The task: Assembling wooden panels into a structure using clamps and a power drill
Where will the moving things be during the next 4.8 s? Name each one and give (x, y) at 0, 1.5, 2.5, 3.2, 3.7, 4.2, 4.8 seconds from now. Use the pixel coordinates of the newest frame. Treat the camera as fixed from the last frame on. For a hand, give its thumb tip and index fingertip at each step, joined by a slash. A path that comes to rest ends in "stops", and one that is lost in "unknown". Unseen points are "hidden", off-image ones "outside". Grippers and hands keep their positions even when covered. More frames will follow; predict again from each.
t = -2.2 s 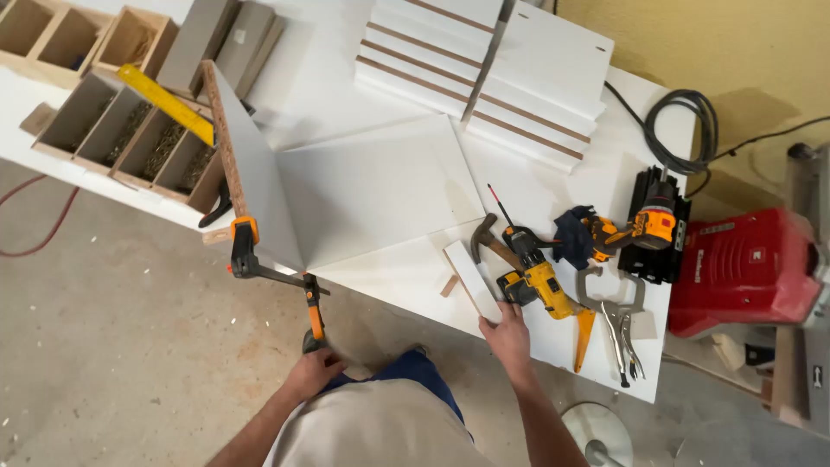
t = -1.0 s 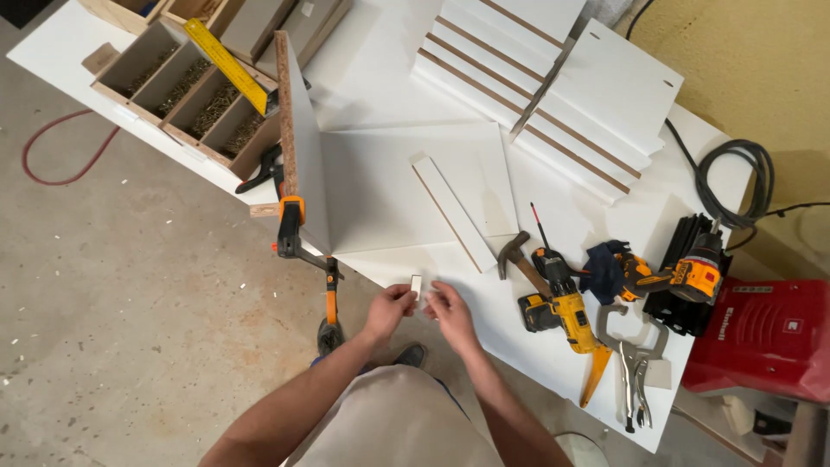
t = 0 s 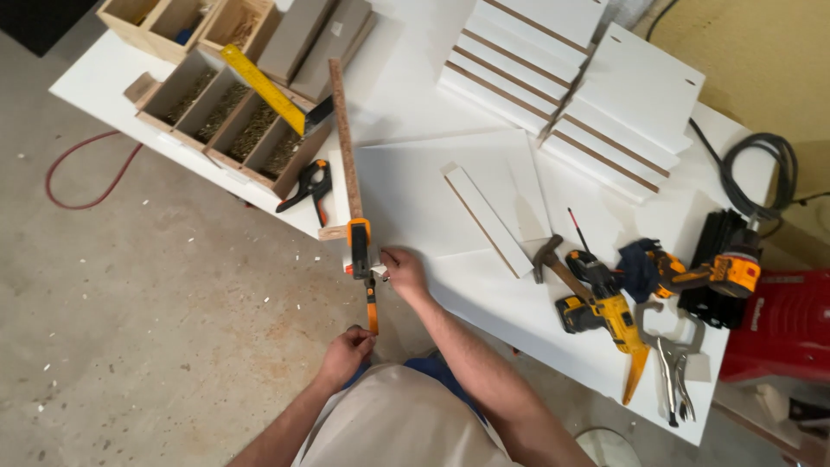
small white wooden block: (381, 269) (376, 251) (376, 251) (376, 251) hidden hidden hidden
metal locking C-clamp pliers: (672, 359) (622, 444) (399, 297) (398, 282) (397, 282) (402, 286) (415, 294)
left hand: (372, 339)/(374, 341) (371, 342)/(370, 349) (349, 330)/(347, 328) (350, 333)/(348, 330) (351, 310)/(350, 308) (392, 313)/(389, 286) (395, 300)/(392, 271)
right hand: (384, 253)/(377, 254) (608, 448)/(602, 464) (415, 333)/(415, 313) (410, 315)/(409, 292) (409, 310)/(410, 292) (413, 311)/(411, 291) (423, 325)/(421, 306)

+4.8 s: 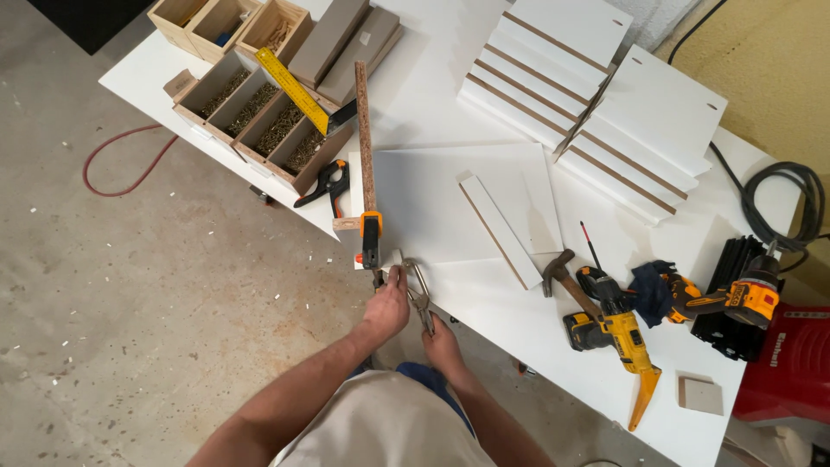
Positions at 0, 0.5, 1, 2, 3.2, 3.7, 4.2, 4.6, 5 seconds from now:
metal locking C-clamp pliers: (420, 298) (432, 313) (428, 313) (424, 310) (423, 302) (414, 296) (409, 292) stops
left hand: (400, 302)/(400, 273) (410, 265)/(406, 256) (404, 248)/(401, 253) (400, 260)/(393, 265) (389, 307)/(393, 292) (390, 303)/(389, 291) (392, 305)/(391, 292) (392, 306)/(390, 292) (412, 316)/(398, 312)
right hand: (426, 330)/(426, 311) (434, 341)/(431, 337) (435, 339)/(435, 323) (430, 337)/(432, 320) (428, 332)/(427, 320) (419, 326)/(420, 309) (415, 317)/(416, 298) (412, 320)/(416, 302) (410, 325)/(413, 306)

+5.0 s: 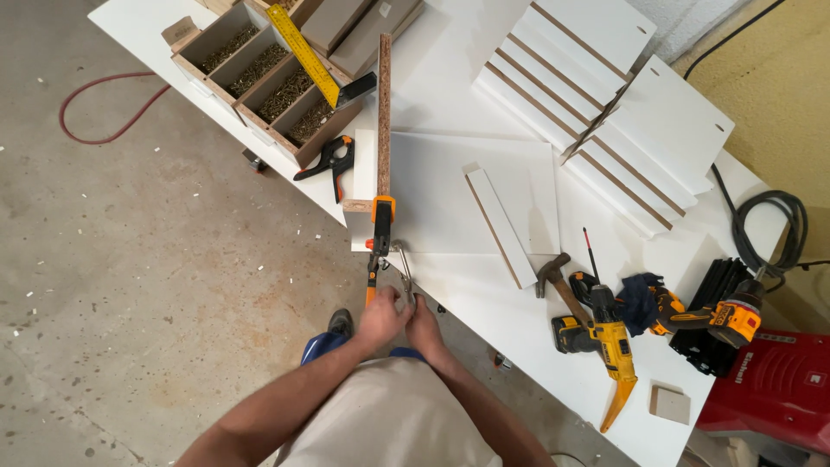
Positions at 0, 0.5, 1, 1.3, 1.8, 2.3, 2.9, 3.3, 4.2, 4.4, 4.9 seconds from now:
left hand: (411, 305)/(397, 299) (416, 299)/(421, 308) (414, 297)/(416, 305) (415, 296)/(418, 303) (417, 302)/(418, 307) (417, 301)/(419, 303) (417, 301)/(417, 301) (419, 297)/(416, 298) (419, 295)/(414, 300) (421, 295)/(411, 298) (396, 292)/(397, 277)
right hand: (407, 313)/(411, 294) (412, 341)/(422, 333) (418, 350)/(413, 352) (422, 346)/(414, 352) (420, 345)/(416, 353) (424, 343)/(416, 348) (426, 340)/(416, 350) (425, 341)/(418, 351) (405, 322)/(415, 305) (407, 324)/(416, 308) (414, 324)/(417, 302)

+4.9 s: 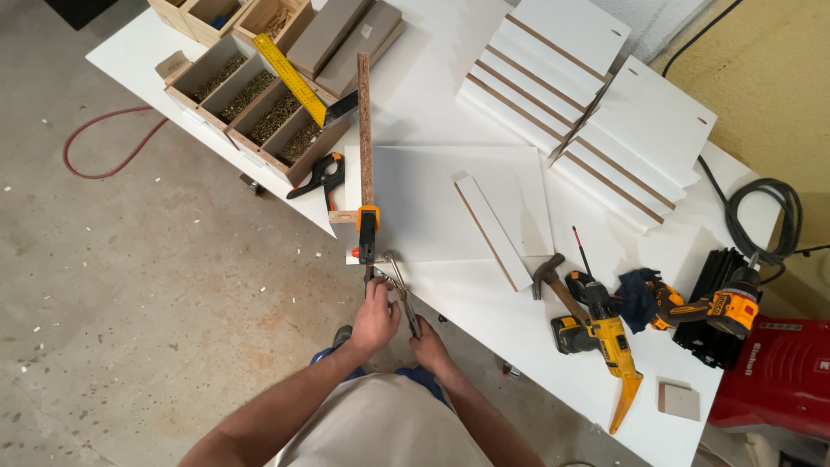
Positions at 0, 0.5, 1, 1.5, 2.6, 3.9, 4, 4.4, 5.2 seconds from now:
metal locking C-clamp pliers: (405, 297) (416, 300) (430, 311) (420, 304) (405, 291) stops
left hand: (390, 303)/(390, 288) (389, 285)/(388, 256) (388, 265)/(388, 252) (392, 289)/(390, 265) (390, 304)/(386, 281) (387, 304)/(385, 284) (386, 304)/(385, 284) (382, 307)/(383, 285) (401, 312)/(393, 296)
right hand: (410, 334)/(413, 312) (422, 343)/(424, 322) (431, 355)/(430, 340) (429, 348)/(424, 334) (420, 331)/(417, 310) (422, 331)/(417, 317) (423, 331)/(417, 317) (421, 329)/(419, 315) (416, 325)/(417, 319)

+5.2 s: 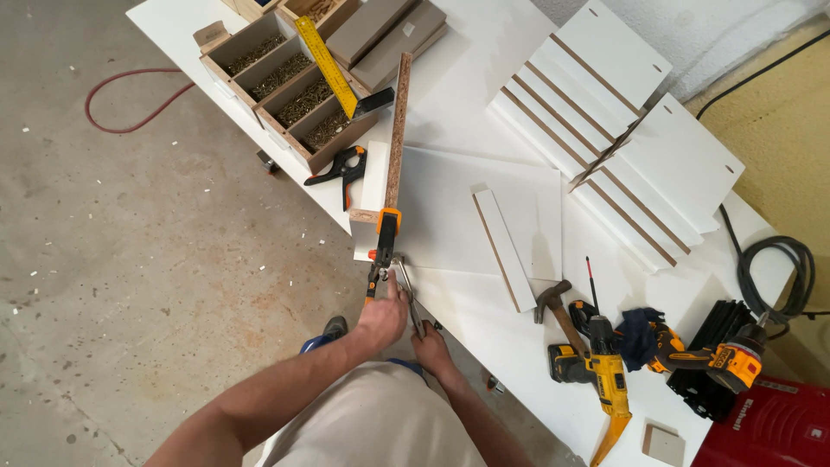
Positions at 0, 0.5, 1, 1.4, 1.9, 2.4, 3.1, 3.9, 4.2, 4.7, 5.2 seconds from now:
metal locking C-clamp pliers: (410, 296) (412, 303) (412, 307) (410, 302) (409, 299) (414, 301) (411, 296) (409, 295) (409, 294) (410, 313) (410, 313)
left hand: (403, 315)/(398, 297) (433, 318)/(421, 318) (428, 316)/(418, 314) (428, 315)/(418, 315) (409, 318)/(402, 313) (393, 302)/(389, 260) (390, 301)/(391, 281) (392, 301)/(390, 288) (392, 301)/(390, 287) (384, 326)/(380, 318) (351, 265)/(352, 256)
right hand: (415, 328)/(417, 323) (405, 343)/(427, 333) (417, 364)/(434, 371) (400, 345)/(422, 326) (408, 336)/(413, 325) (411, 338)/(412, 327) (416, 330)/(415, 326) (405, 323)/(421, 321) (404, 321)/(421, 322) (433, 304)/(426, 308) (410, 252)/(402, 251)

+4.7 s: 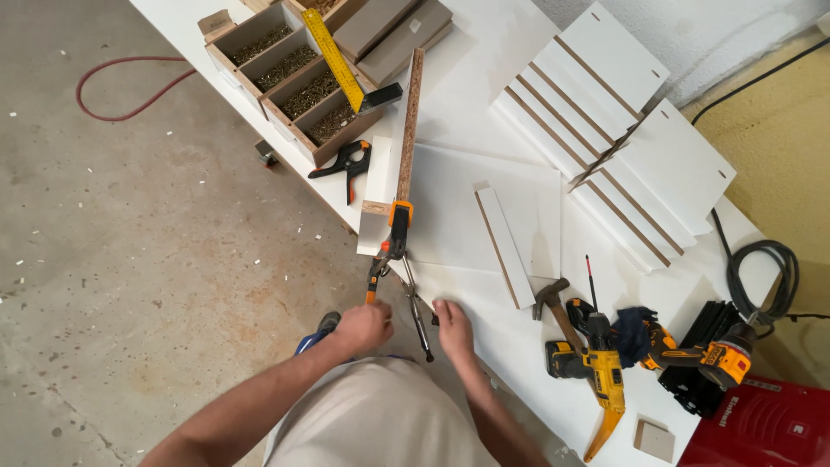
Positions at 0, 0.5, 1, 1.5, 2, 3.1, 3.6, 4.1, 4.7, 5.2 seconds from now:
narrow white board strip: (504, 248) (504, 248) (504, 248) (504, 248) (504, 248) (504, 248) (491, 230) (503, 296) (325, 161) (367, 163)
black and orange spring clamp: (349, 162) (349, 162) (349, 162) (349, 162) (349, 162) (353, 152) (343, 159) (312, 54) (290, 27) (290, 27)
left hand: (387, 323)/(383, 315) (356, 262)/(356, 253) (349, 264)/(353, 253) (350, 266)/(352, 254) (343, 254)/(350, 249) (334, 193)/(352, 184) (343, 198)/(344, 197) (310, 101)/(326, 113) (344, 86)/(351, 89) (384, 105)/(402, 112)
right hand: (438, 302)/(430, 306) (416, 250)/(407, 249) (410, 242)/(403, 246) (377, 260)/(391, 245) (396, 250)/(400, 243) (454, 281)/(452, 281) (487, 272)/(508, 265) (444, 313)/(464, 307) (280, 178)/(304, 195) (343, 183)/(367, 178)

